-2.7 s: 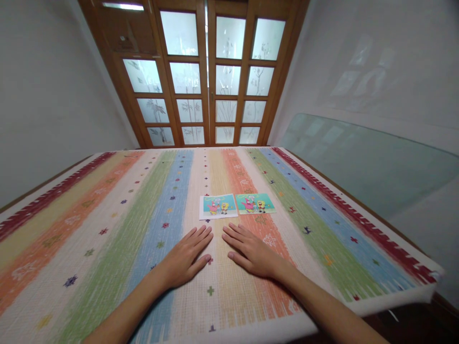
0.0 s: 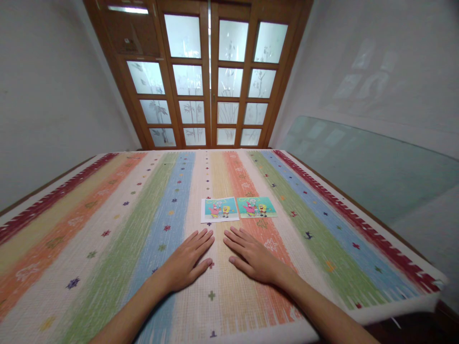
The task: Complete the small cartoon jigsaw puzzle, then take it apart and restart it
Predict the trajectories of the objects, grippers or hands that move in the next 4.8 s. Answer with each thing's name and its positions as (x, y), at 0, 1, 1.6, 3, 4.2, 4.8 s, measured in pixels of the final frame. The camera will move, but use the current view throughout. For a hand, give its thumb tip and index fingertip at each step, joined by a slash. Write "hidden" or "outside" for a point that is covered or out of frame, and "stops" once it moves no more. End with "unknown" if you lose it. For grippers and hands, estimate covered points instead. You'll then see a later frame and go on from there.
cartoon reference picture with white border: (219, 209) (219, 209) (219, 209) (174, 210) (141, 218) (146, 216)
small cartoon jigsaw puzzle: (257, 207) (257, 207) (257, 207) (257, 207) (255, 208) (226, 237)
right hand: (231, 260)/(220, 241) (231, 260)/(220, 241) (231, 260)/(221, 241) (231, 259)/(222, 241) (257, 219)/(252, 210) (232, 252)/(225, 244)

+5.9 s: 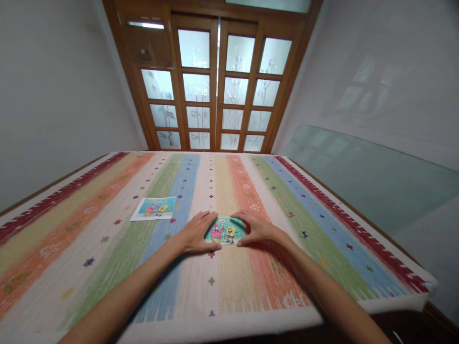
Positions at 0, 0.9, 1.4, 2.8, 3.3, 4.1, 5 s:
left hand: (220, 250)/(220, 217) (222, 245)/(220, 219) (222, 245)/(222, 220) (224, 241)/(226, 222) (220, 229)/(225, 219) (217, 225)/(223, 219) (225, 233)/(225, 216)
right hand: (238, 248)/(229, 220) (231, 250)/(226, 220) (231, 249)/(225, 222) (227, 242)/(223, 221) (227, 233)/(222, 224) (231, 235)/(226, 218) (227, 236)/(225, 219)

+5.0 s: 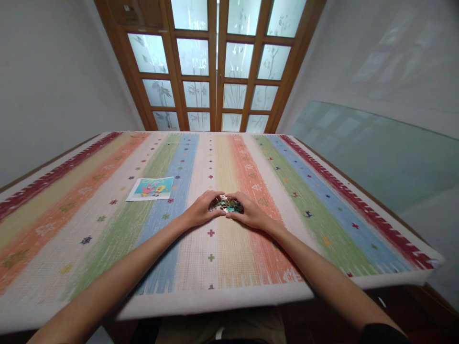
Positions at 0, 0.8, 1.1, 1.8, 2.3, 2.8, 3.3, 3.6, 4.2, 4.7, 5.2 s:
left hand: (225, 213)/(225, 196) (219, 214)/(219, 202) (215, 210)/(219, 195) (219, 213)/(219, 200) (208, 196)/(215, 193) (225, 218)/(229, 205) (217, 201)/(218, 197) (213, 202)/(218, 193) (208, 199)/(216, 187) (214, 193)/(214, 194) (225, 195)/(222, 195)
right hand: (227, 215)/(224, 199) (233, 220)/(227, 202) (232, 215)/(223, 203) (231, 218)/(228, 210) (231, 206)/(227, 204) (231, 207)/(229, 205) (234, 215)/(229, 201) (233, 215)/(228, 212) (236, 216)/(232, 208) (233, 208)/(230, 211) (223, 206)/(221, 206)

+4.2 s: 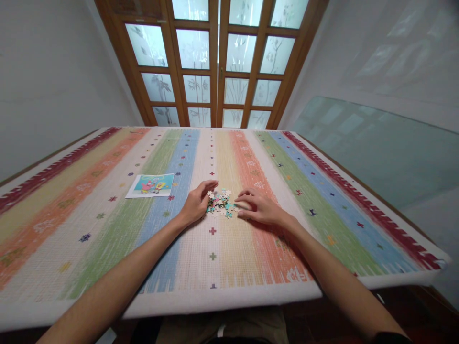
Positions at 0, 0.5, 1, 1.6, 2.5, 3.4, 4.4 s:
left hand: (210, 197)/(217, 184) (215, 190)/(215, 191) (227, 193)/(224, 192) (217, 194)/(219, 191) (212, 196)/(222, 188) (207, 188)/(211, 181) (201, 218)/(205, 194)
right hand: (238, 214)/(234, 206) (235, 206)/(232, 209) (225, 203)/(223, 204) (233, 200)/(225, 196) (243, 214)/(239, 207) (238, 205)/(234, 204) (230, 217)/(229, 193)

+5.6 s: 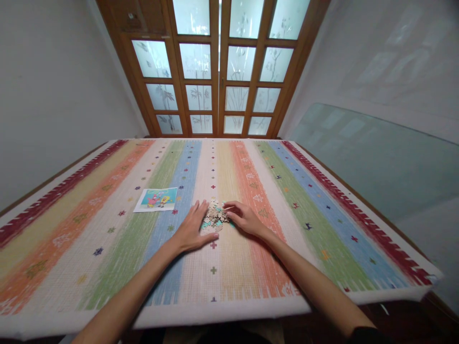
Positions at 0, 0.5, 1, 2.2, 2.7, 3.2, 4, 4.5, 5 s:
small cartoon jigsaw puzzle: (215, 216) (227, 214) (228, 212) (223, 215) (221, 213) (224, 215) (220, 212) hidden hidden
left hand: (217, 235)/(210, 204) (233, 221)/(231, 202) (231, 216)/(234, 211) (214, 213)/(219, 206) (219, 218)/(220, 199) (236, 224)/(232, 201) (229, 221)/(230, 200) (213, 199)/(217, 195) (208, 193)/(210, 185)
right hand: (225, 215)/(223, 208) (247, 197)/(242, 199) (237, 216)/(237, 216) (237, 213)/(232, 216) (233, 216)/(226, 212) (241, 209)/(234, 208) stops

